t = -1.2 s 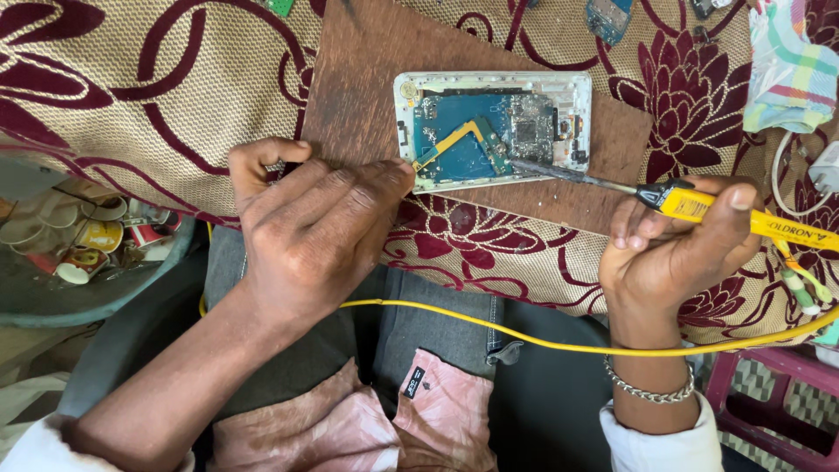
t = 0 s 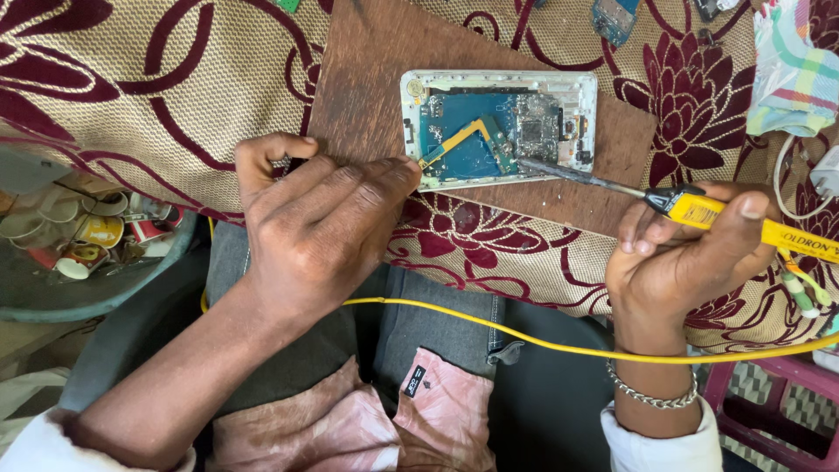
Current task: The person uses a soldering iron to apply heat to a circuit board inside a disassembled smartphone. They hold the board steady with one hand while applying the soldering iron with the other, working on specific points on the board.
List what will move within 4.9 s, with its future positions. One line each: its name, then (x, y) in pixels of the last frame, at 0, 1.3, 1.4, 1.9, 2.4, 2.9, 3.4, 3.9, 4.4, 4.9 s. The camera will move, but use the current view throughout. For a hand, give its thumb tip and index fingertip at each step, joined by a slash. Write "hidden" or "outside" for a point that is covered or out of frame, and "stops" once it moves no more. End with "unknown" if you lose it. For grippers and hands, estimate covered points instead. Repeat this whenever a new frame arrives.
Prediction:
yellow soldering iron: (692, 208) (715, 189) (708, 189) (688, 195) (681, 199) (680, 197) (676, 196) (662, 208) (641, 204) (649, 199)
orange flex cable with small circuit board: (477, 125) (474, 123) (470, 120) (458, 98) (454, 114) (456, 116) (453, 111) stops
left hand: (393, 175)/(404, 184) (396, 169)/(399, 185) (392, 172)/(399, 180) (369, 163)/(368, 146) (362, 159)/(368, 126) (360, 162)/(376, 139) (362, 160)/(375, 136) (355, 171)/(381, 137) stops
right hand: (763, 209)/(703, 203) (778, 195)/(707, 205) (770, 194)/(704, 199) (753, 188)/(692, 196) (733, 193)/(686, 204) (734, 192)/(687, 205) (728, 191)/(678, 203) (702, 219)/(672, 197) (679, 218)/(654, 194) (688, 216)/(658, 192)

